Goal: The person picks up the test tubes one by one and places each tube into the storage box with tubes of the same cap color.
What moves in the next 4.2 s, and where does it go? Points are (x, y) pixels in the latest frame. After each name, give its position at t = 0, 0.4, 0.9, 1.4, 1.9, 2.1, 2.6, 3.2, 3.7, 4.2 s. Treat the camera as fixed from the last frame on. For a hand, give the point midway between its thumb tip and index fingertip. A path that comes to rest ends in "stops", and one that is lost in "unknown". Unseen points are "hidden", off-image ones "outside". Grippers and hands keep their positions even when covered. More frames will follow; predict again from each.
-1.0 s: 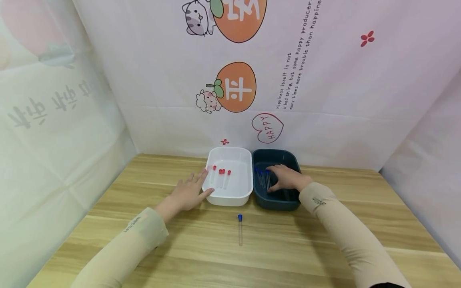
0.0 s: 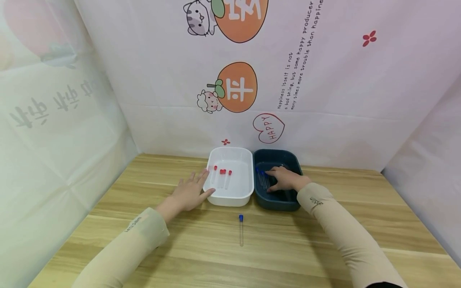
right hand: (270, 182) (271, 181) (273, 174) (275, 169) (281, 167) (283, 170) (280, 184) (265, 207) (257, 220) (249, 228)

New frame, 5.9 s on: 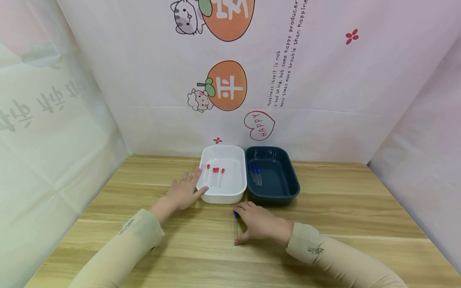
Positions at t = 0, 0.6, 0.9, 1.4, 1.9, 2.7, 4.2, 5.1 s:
blue-capped test tube: (236, 226) (237, 225) (241, 224) (251, 212) (256, 205) (264, 185) (264, 177) (264, 178)
right hand: (238, 225) (240, 224) (244, 222) (254, 210) (259, 204) (267, 183) (268, 175) (268, 176)

